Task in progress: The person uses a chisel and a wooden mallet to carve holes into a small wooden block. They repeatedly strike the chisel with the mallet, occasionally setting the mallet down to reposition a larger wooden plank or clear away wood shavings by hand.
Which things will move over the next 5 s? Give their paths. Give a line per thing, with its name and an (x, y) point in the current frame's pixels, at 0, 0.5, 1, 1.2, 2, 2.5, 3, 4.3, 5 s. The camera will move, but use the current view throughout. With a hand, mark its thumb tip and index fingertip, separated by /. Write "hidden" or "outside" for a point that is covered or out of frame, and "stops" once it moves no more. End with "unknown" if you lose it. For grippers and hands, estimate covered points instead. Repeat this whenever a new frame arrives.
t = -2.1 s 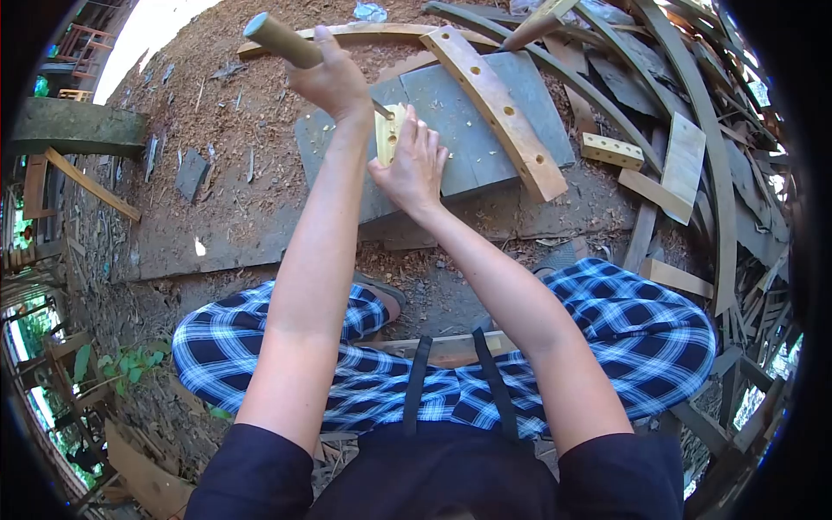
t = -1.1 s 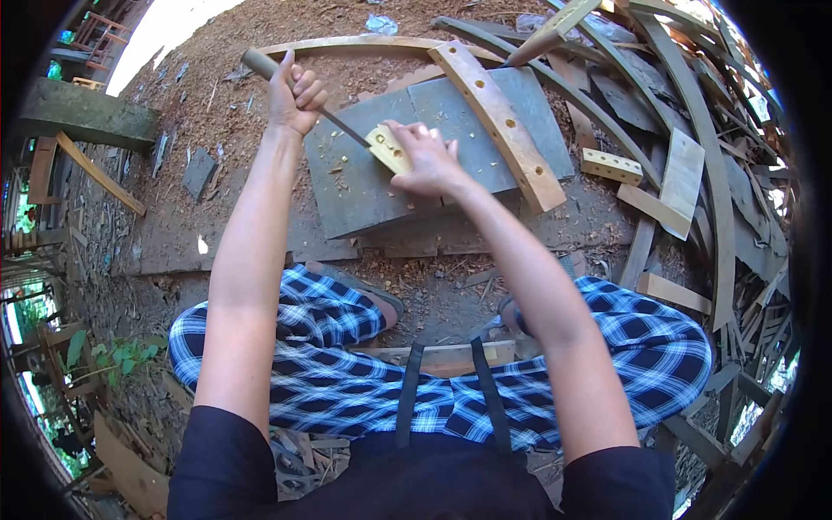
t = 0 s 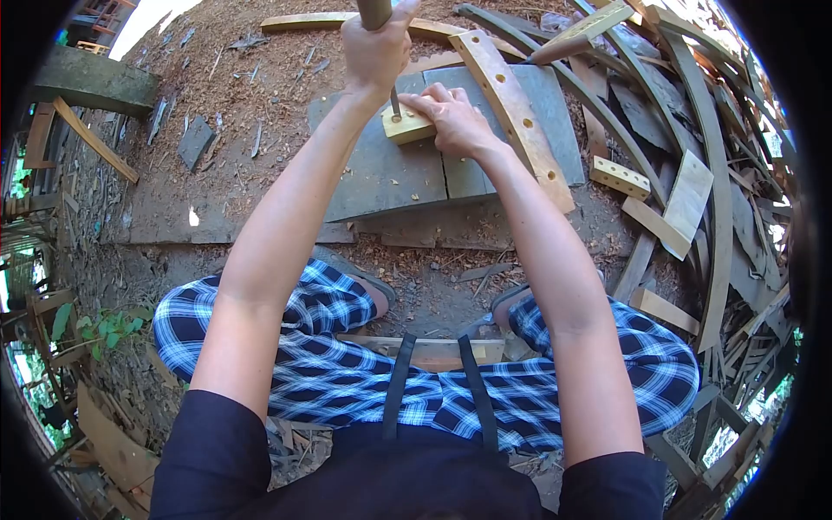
chisel with round wooden handle: (374, 16) (331, 33) (407, 25) (401, 16) (412, 21) (461, 17) hidden (443, 14) (440, 15)
thick curved wooden plank with holes: (516, 113) (516, 113) (516, 113) (516, 113) (516, 113) (506, 101) hidden (691, 29) (534, 114)
left hand: outside/(397, 32) (377, 14)/(368, 51) (450, 21)/(421, 52) (445, 7)/(420, 28) (454, 26)/(441, 42) (481, 41)/(473, 51) unknown
right hand: (443, 130)/(399, 100) (442, 130)/(399, 100) (438, 130)/(400, 101) (436, 133)/(400, 100) (438, 113)/(401, 100) (496, 139)/(514, 94) unknown

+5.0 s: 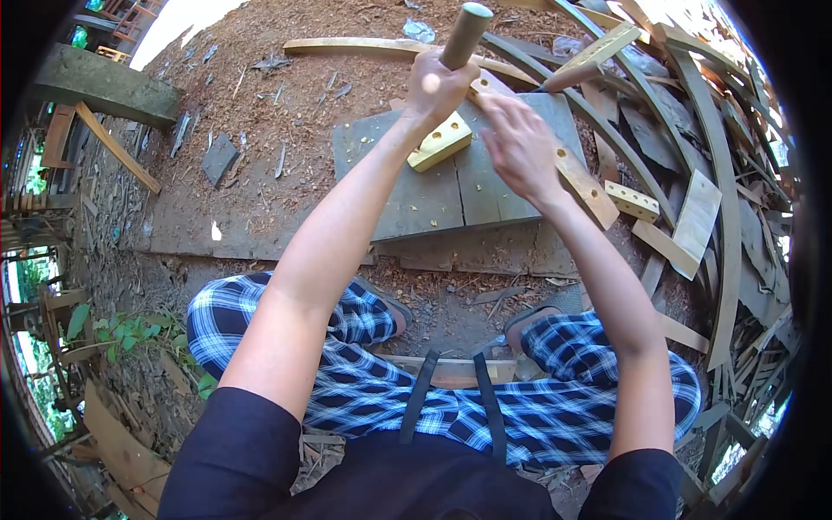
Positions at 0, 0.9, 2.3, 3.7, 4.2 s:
chisel with round wooden handle: (459, 51) (433, 34) (289, 92) (324, 58) (344, 67)
small yellow wooden block with three holes: (441, 142) (424, 154) (416, 177) (404, 157) (411, 157)
left hand: (476, 68)/(464, 78) (460, 50)/(445, 59) (313, 71)/(314, 89) (354, 45)/(348, 65) (381, 54)/(373, 69)
right hand: (487, 131)/(489, 100) (432, 127)/(444, 125) (425, 203)/(445, 191) (425, 174)/(433, 138) (426, 174)/(434, 139)

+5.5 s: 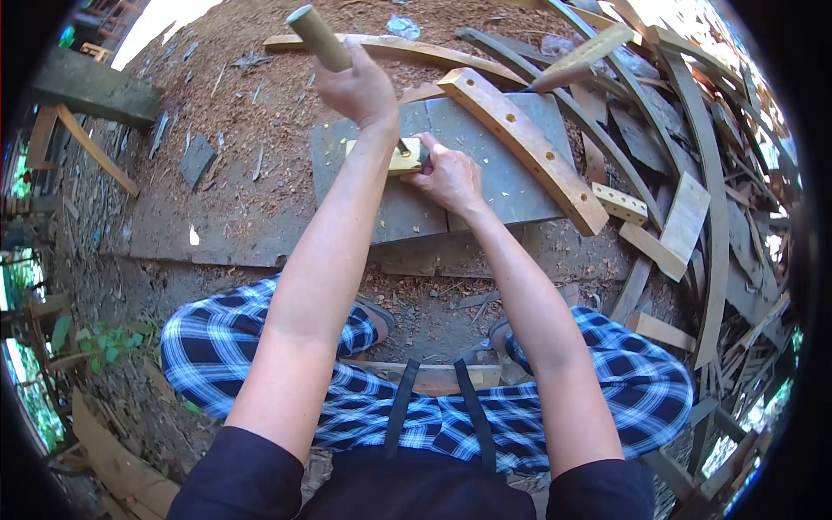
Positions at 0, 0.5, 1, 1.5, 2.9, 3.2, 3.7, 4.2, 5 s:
chisel with round wooden handle: (331, 53) (365, 57) (365, 67) (379, 65) (385, 31) (382, 35) (357, 94) (362, 37) (351, 74)
small yellow wooden block with three holes: (397, 156) (370, 155) (364, 162) (364, 162) (393, 158) (400, 156) (422, 178) (401, 163) (413, 167)
thick curved wooden plank with holes: (529, 144) (529, 144) (518, 133) (691, 46) (504, 140) stops
left hand: (351, 37)/(348, 47) (389, 37)/(381, 45) (384, 49)/(380, 55) (398, 50)/(396, 55) (414, 32)/(406, 48) (412, 35)/(404, 49) (387, 72)/(390, 87) (401, 30)/(394, 58) (382, 55)/(385, 94)
right hand: (406, 178)/(416, 139) (410, 177)/(420, 143) (534, 188)/(564, 151) unknown

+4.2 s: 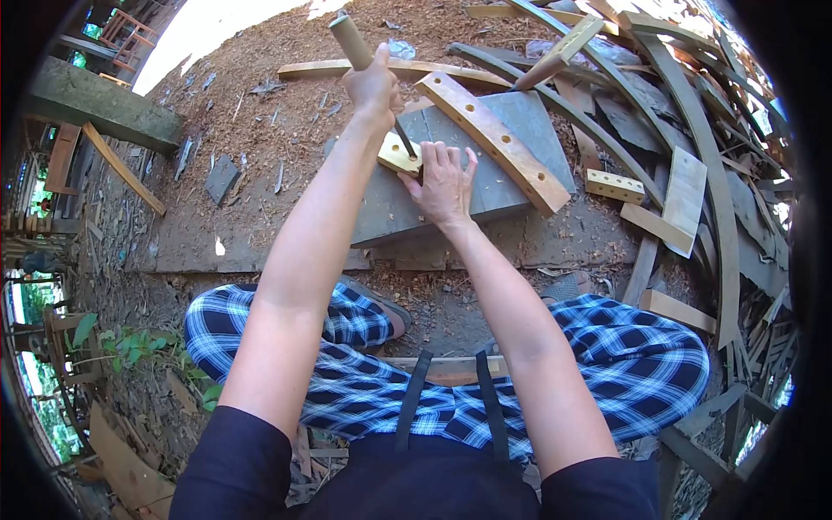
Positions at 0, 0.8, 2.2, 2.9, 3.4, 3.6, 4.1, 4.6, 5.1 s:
chisel with round wooden handle: (358, 55) (351, 84) (323, 91) (314, 77) (307, 72) (311, 73) (359, 65) (342, 66) (345, 70)
thick curved wooden plank with holes: (497, 138) (497, 138) (497, 138) (497, 138) (497, 138) (497, 138) (497, 138) (497, 138) outside
left hand: (388, 46)/(384, 69) (374, 67)/(379, 98) (338, 68)/(339, 81) (335, 56)/(340, 87) (327, 51)/(333, 77) (331, 52)/(336, 76) (375, 46)/(372, 67) (362, 55)/(362, 72) (365, 56)/(368, 68)
right hand: (406, 176)/(423, 151) (408, 179)/(429, 154) (409, 188)/(429, 153) (434, 171)/(434, 141) (424, 169)/(434, 138) (424, 169)/(435, 138) (422, 170)/(434, 140) (473, 156)/(495, 109) outside

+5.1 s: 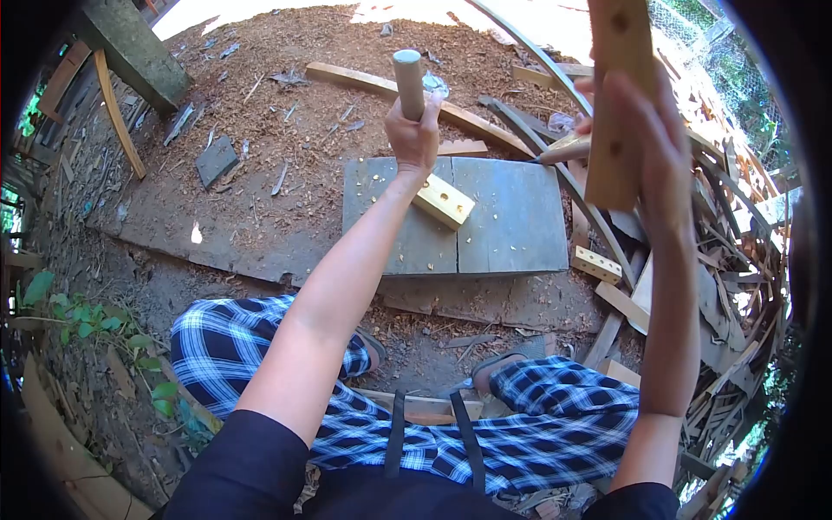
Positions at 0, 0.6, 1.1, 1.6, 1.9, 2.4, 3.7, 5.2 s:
chisel with round wooden handle: (411, 101) (422, 106) (413, 101) (421, 109) (460, 152) (317, 180) (460, 100) (410, 100)
thick curved wooden plank with holes: (619, 91) (504, 163) (510, 198) stops
left hand: (437, 96)/(433, 108) (450, 103)/(445, 110) (442, 98)/(436, 115) (458, 108)/(452, 123) (479, 140)/(467, 157) (336, 154)/(339, 167) (478, 100)/(470, 116) (442, 98)/(430, 119)
right hand: (603, 92)/(593, 66) (520, 208)/(540, 170) (424, 208)/(446, 182) (423, 205)/(445, 181) (428, 202)/(445, 181) (420, 210)/(438, 177) (435, 210)/(435, 173) (435, 208)/(435, 170)

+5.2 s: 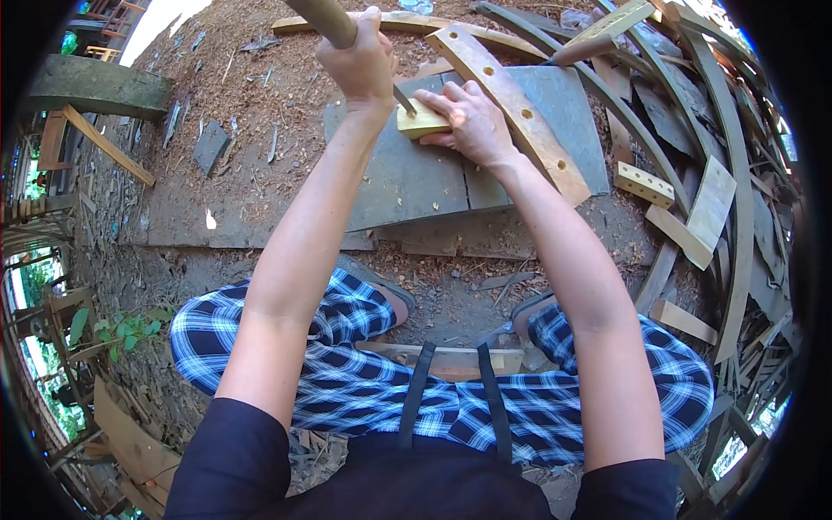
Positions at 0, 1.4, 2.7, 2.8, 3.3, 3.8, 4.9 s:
chisel with round wooden handle: (334, 27) (390, 7) (376, 15) (374, 15) outside (516, 97) (260, 68)
small yellow wooden block with three holes: (425, 118) (440, 116) (440, 116) (440, 116) (421, 120) (419, 121) (406, 134)
left hand: (375, 10)/(367, 39) (416, 2)/(411, 25) (403, 16)/(405, 25) (402, 15)/(401, 27) (410, 2)/(392, 13) (502, 88)/(498, 85) (288, 48)/(286, 66)
right hand: (429, 137)/(416, 94) (467, 144)/(461, 85) (541, 155)/(564, 107) (531, 159)/(551, 109) (430, 86)/(441, 102) (438, 95)/(436, 93) (405, 113)/(410, 106)

